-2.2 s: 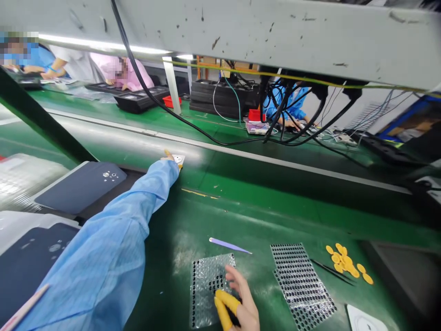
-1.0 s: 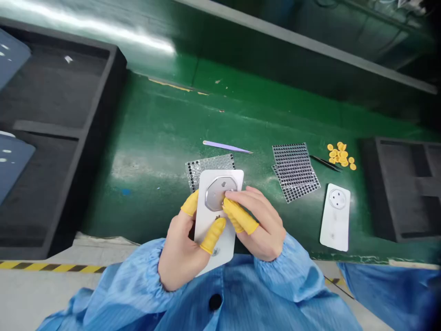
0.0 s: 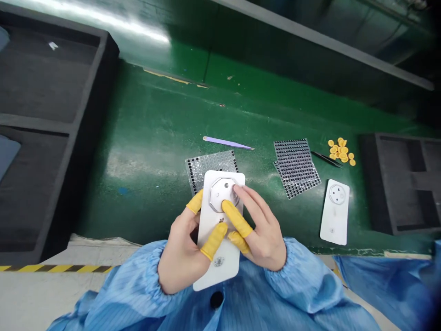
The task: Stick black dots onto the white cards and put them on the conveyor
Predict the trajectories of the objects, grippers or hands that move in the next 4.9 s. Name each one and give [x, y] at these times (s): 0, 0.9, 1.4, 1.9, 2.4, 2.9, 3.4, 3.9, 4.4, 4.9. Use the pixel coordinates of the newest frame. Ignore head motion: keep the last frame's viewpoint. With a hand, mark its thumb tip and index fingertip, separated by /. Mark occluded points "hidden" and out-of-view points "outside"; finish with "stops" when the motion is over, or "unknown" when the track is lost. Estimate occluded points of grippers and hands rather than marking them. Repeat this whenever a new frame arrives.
white card with round camera plate: [220, 228] [218, 222] [194, 218] [146, 217] [204, 221] [208, 220] [207, 223] [189, 207] [197, 225] [201, 227]
clear sheet of black dots: [210, 169] [210, 169] [210, 169] [218, 173] [216, 181] [218, 178] [222, 185] [225, 182] [232, 182] [232, 182]
left hand: [228, 228]/[217, 189] [228, 222]/[214, 184] [205, 205]/[198, 199] [160, 196]/[161, 181] [204, 194]/[207, 188] [214, 203]/[212, 190] [206, 204]/[211, 190] [191, 194]/[188, 172] [189, 222]/[191, 212] [197, 223]/[199, 221]
right hand: [229, 234]/[222, 208] [231, 232]/[221, 204] [224, 213]/[221, 190] [224, 195]/[216, 186] [220, 196]/[212, 190] [209, 194]/[199, 185] [209, 198]/[198, 190] [211, 183]/[205, 180] [203, 214]/[178, 210] [199, 231]/[190, 211]

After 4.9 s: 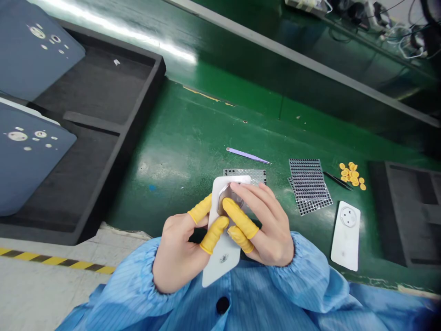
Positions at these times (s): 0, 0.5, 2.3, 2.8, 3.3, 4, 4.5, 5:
white card with round camera plate: [223, 230] [225, 216] hidden hidden [363, 239] stops
white card with round camera plate: hidden hidden hidden [37, 157] [121, 184] [211, 213] [216, 211] [195, 207]
clear sheet of black dots: [247, 179] [247, 179] [247, 179] [247, 179] [247, 191] [241, 202] stops
left hand: [225, 225]/[229, 222] [226, 206]/[224, 191] [44, 176]/[5, 156] [32, 171]/outside unknown
right hand: [230, 231]/[222, 212] [237, 208]/[248, 175] unknown

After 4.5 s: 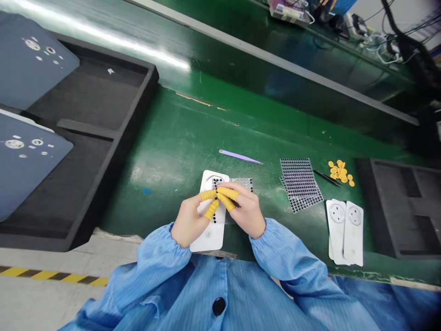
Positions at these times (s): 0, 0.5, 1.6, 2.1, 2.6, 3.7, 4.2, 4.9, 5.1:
white card with round camera plate: [211, 211] [189, 208] [207, 220] [205, 218] hidden [208, 227] [202, 212] [210, 218] [212, 220]
clear sheet of black dots: [233, 198] [233, 199] [238, 191] [238, 191] [236, 195] [237, 196] [236, 185] stops
left hand: [218, 204]/[220, 193] [193, 204]/[175, 176] [206, 228]/[198, 189] [212, 207]/[203, 191] unknown
right hand: [222, 197]/[215, 193] [228, 191]/[224, 189] [215, 224]/[208, 221] [221, 208]/[226, 184] [230, 202]/[225, 192] [226, 199]/[222, 197] [219, 204]/[209, 200] [219, 217]/[211, 207] [219, 223]/[213, 211]

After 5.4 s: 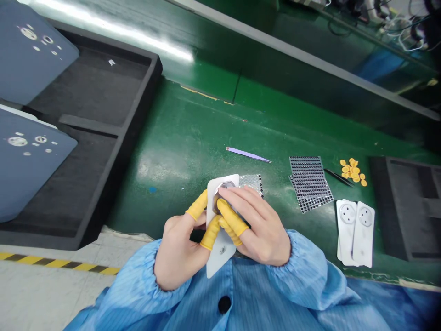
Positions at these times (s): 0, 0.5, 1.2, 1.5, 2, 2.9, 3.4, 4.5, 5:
white card with round camera plate: [222, 225] [226, 232] [228, 232] [227, 234] [225, 227] [230, 236] [230, 236] [234, 233] [239, 220]
left hand: [217, 227]/[221, 223] [229, 235]/[230, 216] [227, 232]/[230, 224] [229, 233]/[231, 222] [228, 228]/[231, 223] [228, 228]/[232, 223] [229, 235]/[232, 225] [230, 209]/[230, 208] [223, 207]/[214, 192]
right hand: [231, 224]/[221, 211] [234, 224]/[225, 208] [238, 223]/[226, 210] [236, 224]/[226, 208] [235, 222]/[222, 206] [243, 227]/[229, 210] [236, 233]/[225, 212] [241, 219]/[250, 191] [232, 209]/[243, 177]

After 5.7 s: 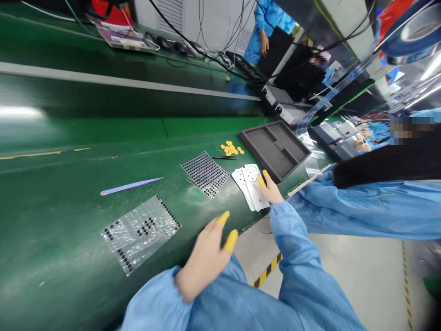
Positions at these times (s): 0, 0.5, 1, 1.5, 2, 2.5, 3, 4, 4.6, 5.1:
white card with round camera plate: [256, 188] [248, 188] [237, 196] [237, 196] [237, 196] [237, 196] [237, 196] [237, 196] hidden hidden
white card with round camera plate: outside outside outside outside outside outside outside [149, 255] [147, 248] [138, 267]
clear sheet of black dots: [141, 233] [141, 233] [137, 230] [131, 236] [144, 229] hidden hidden [128, 209] stops
left hand: [232, 231]/[229, 214] [248, 223]/[239, 202] [112, 276]/[122, 267] [130, 264]/[137, 248] [81, 265]/[98, 249] outside outside [148, 282]/[132, 250] [137, 259]/[125, 233] [130, 250]/[127, 251]
right hand: [256, 178]/[258, 171] [240, 196]/[241, 178] [153, 239]/[140, 234] [125, 258]/[105, 262] [140, 234]/[128, 234] unknown

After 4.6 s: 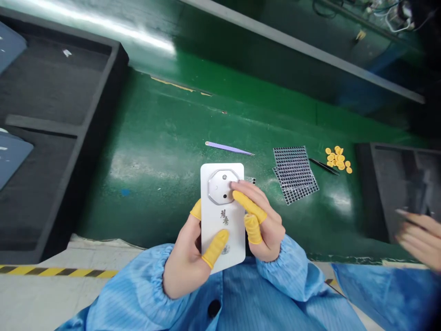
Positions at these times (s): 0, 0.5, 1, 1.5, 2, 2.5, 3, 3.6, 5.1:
white card with round camera plate: [223, 216] [213, 227] [208, 226] [166, 208] [207, 228] [208, 229] [189, 211] [207, 226] [202, 236]
clear sheet of black dots: [249, 182] [249, 182] [249, 182] [232, 193] [230, 195] [229, 200] [214, 202] stops
left hand: [230, 234]/[218, 195] [228, 222]/[222, 218] [220, 225]/[219, 220] [170, 193]/[159, 173] [213, 208]/[218, 198] [210, 209]/[219, 206] [172, 207]/[161, 180] [193, 226]/[200, 215] [195, 228]/[197, 237]
right hand: [248, 217]/[238, 194] [235, 216]/[244, 196] [228, 217]/[235, 197] [231, 208]/[223, 199] [228, 216]/[219, 208] [224, 195]/[216, 192] [215, 202]/[205, 197] [206, 231]/[192, 209] [211, 218]/[218, 190]

